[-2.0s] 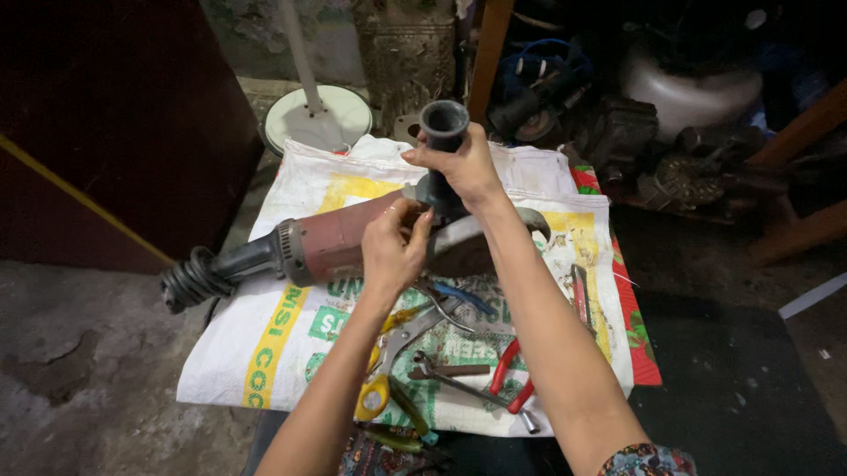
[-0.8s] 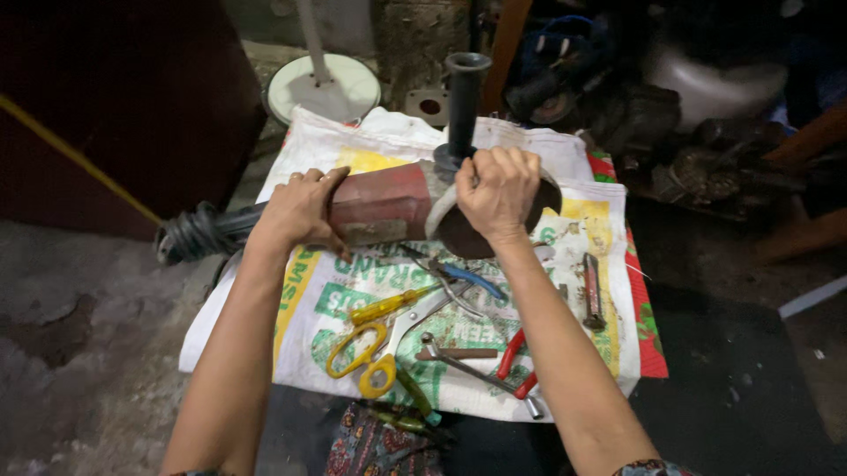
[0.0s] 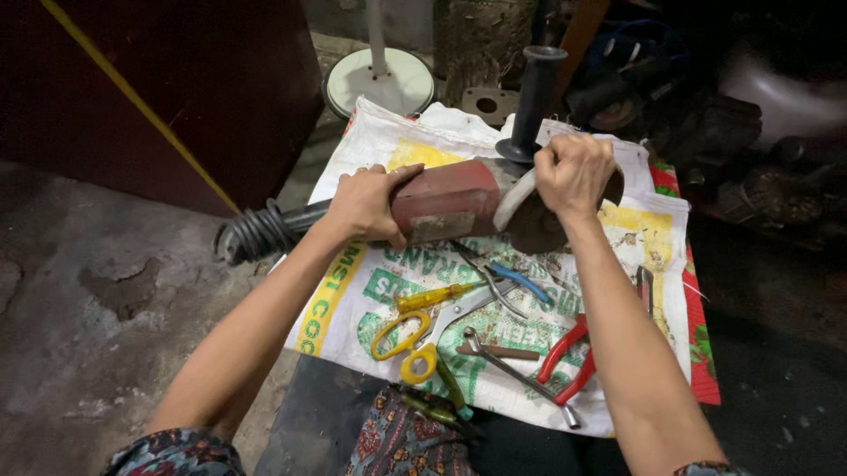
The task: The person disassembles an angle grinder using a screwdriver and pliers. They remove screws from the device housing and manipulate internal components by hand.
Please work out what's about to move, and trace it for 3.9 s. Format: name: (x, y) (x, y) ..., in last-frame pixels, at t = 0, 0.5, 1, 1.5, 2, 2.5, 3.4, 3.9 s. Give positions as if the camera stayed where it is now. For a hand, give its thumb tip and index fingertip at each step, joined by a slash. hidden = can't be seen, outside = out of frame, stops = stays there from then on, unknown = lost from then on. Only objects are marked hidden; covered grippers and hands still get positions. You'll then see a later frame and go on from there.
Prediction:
red and black angle grinder: (434, 202) (450, 225) (444, 234) (447, 230) (443, 225) (456, 207) (475, 211) (482, 225)
left hand: (396, 250)/(420, 169) (433, 282)/(419, 193) (481, 205)/(468, 165) (459, 220)/(463, 220) (456, 223)/(444, 203) (471, 200)/(448, 195) (475, 215)/(419, 184) (480, 183)/(480, 173)
right hand: (548, 154)/(554, 162) (543, 156)/(551, 161) (507, 184)/(593, 165) (513, 185)/(584, 160) (512, 155)/(577, 104) (458, 129)/(454, 68) (470, 140)/(483, 86) (525, 248)/(518, 218)

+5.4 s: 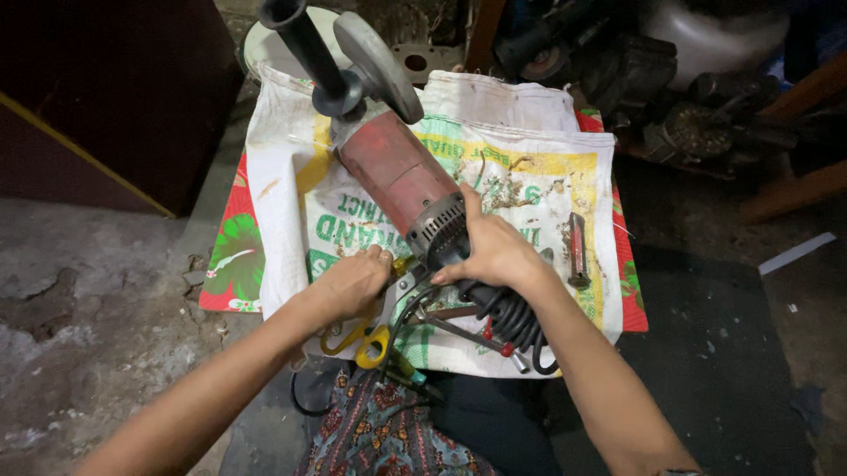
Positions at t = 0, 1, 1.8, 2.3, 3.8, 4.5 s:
red and black angle grinder: (401, 178) (397, 206) (395, 178) (402, 175) stops
yellow-handled screwdriver: (394, 268) (434, 193) (448, 191) (511, 91) (488, 80) (466, 61)
left hand: (369, 292)/(378, 265) (478, 187)/(460, 131) (460, 200)/(457, 189) (436, 165)/(435, 163) (470, 197)/(477, 185) (474, 187)/(467, 178)
right hand: (438, 284)/(472, 182) (444, 216)/(432, 181) (467, 194)/(466, 160) (506, 109)/(525, 88) (482, 122)/(494, 103) (467, 109)/(487, 96)

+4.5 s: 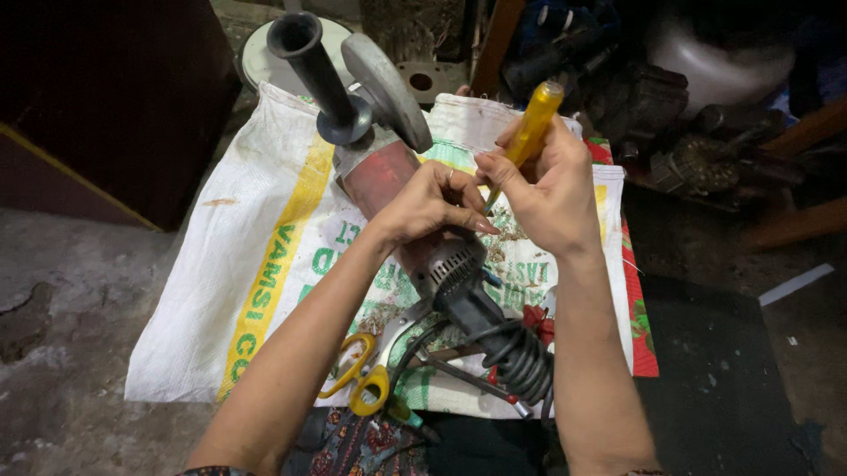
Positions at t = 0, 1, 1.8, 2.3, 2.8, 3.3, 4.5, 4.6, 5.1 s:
yellow-handled screwdriver: (519, 151) (513, 192) (514, 174) (514, 170) (498, 184) (510, 168) (505, 169) (508, 168) (510, 181)
left hand: (485, 230)/(477, 219) (490, 220)/(497, 219) (488, 226)/(485, 220) (491, 224)/(493, 216) (493, 233)/(487, 225) (489, 220)/(493, 213) (488, 211)/(491, 211) (490, 216)/(486, 215) (499, 219)/(484, 217)
right hand: (484, 155)/(506, 142) (559, 82)/(554, 149) (587, 25)/(562, 120) (565, 41)/(535, 111) (531, 51)/(527, 139) (566, 41)/(523, 103) (515, 82)/(498, 110) (524, 77)/(497, 91) (549, 82)/(535, 117)

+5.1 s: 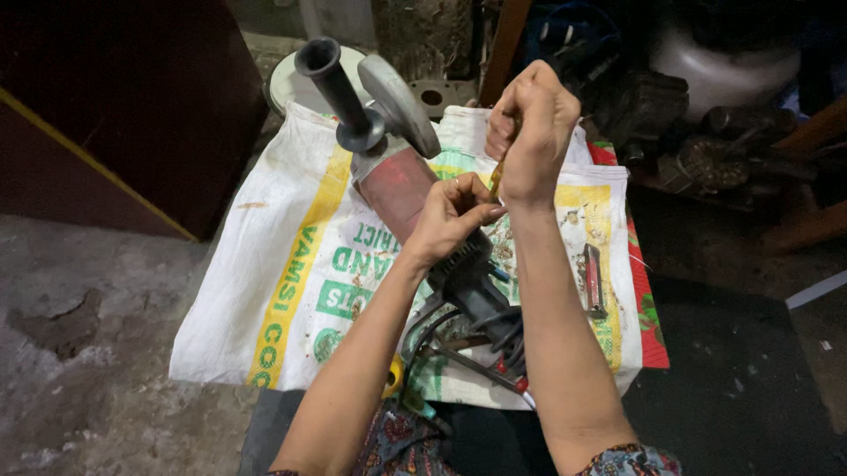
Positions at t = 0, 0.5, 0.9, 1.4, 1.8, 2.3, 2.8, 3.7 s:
yellow-handled screwdriver: (500, 167) (493, 183) (513, 191) (504, 194) (500, 196) (505, 193) (511, 194) (513, 188)
left hand: (499, 210)/(486, 209) (497, 210)/(504, 207) (505, 210)/(509, 208) (430, 232)/(417, 208) (141, 445)/(113, 463) (269, 409)/(255, 407) (330, 433)/(321, 413) (469, 217)/(471, 208)
right hand: (529, 79)/(519, 110) (523, 83)/(509, 140) (552, 100)/(557, 152) (530, 101)/(542, 148) (512, 119)/(519, 156) (520, 134)/(523, 166) (525, 132)/(535, 166) (534, 99)/(541, 146)

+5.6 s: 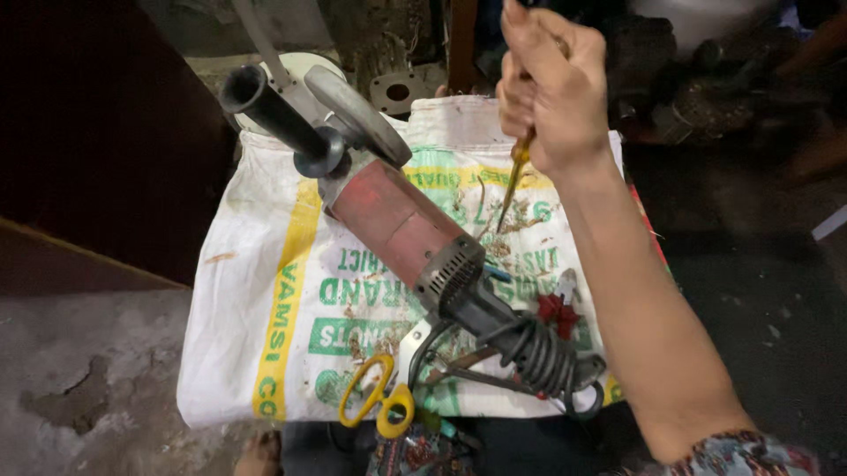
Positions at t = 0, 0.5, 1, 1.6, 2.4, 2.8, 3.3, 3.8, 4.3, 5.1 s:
green-handled screwdriver: hidden (458, 141) (517, 137) (504, 149) (475, 178) (481, 172) (443, 110) (448, 175) (462, 171) (438, 162)
right hand: (518, 29)/(529, 83) (501, 130)/(469, 136) (572, 92)/(511, 130) (551, 108)/(497, 145) (494, 79)/(480, 142) (491, 65)/(492, 140) (477, 176)/(453, 183) (465, 202)/(456, 222) (461, 204)/(471, 199) (455, 200)/(461, 201)

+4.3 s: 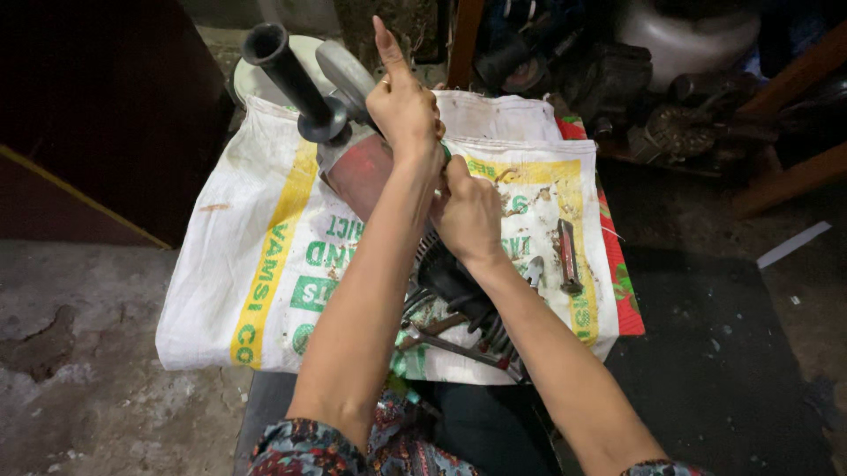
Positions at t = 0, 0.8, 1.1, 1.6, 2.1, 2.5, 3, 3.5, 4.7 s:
green-handled screwdriver: (441, 153) (417, 143) (429, 148) (443, 150) (447, 150) (448, 169) (452, 186) (445, 194) (447, 129)
left hand: (388, 35)/(409, 98) (401, 52)/(413, 113) (385, 44)/(416, 106) (399, 61)/(423, 97) (461, 139)/(424, 122) (453, 184)/(449, 209) (455, 186)/(457, 202) (434, 194)/(445, 225) (453, 139)/(434, 149)
right hand: (439, 187)/(449, 181) (433, 182)/(439, 183) (438, 171)/(431, 192) (449, 172)/(450, 178) (462, 160)/(466, 150) (494, 121)/(473, 115) (462, 127)/(455, 136) (457, 129)/(457, 140) (478, 230)/(478, 222)

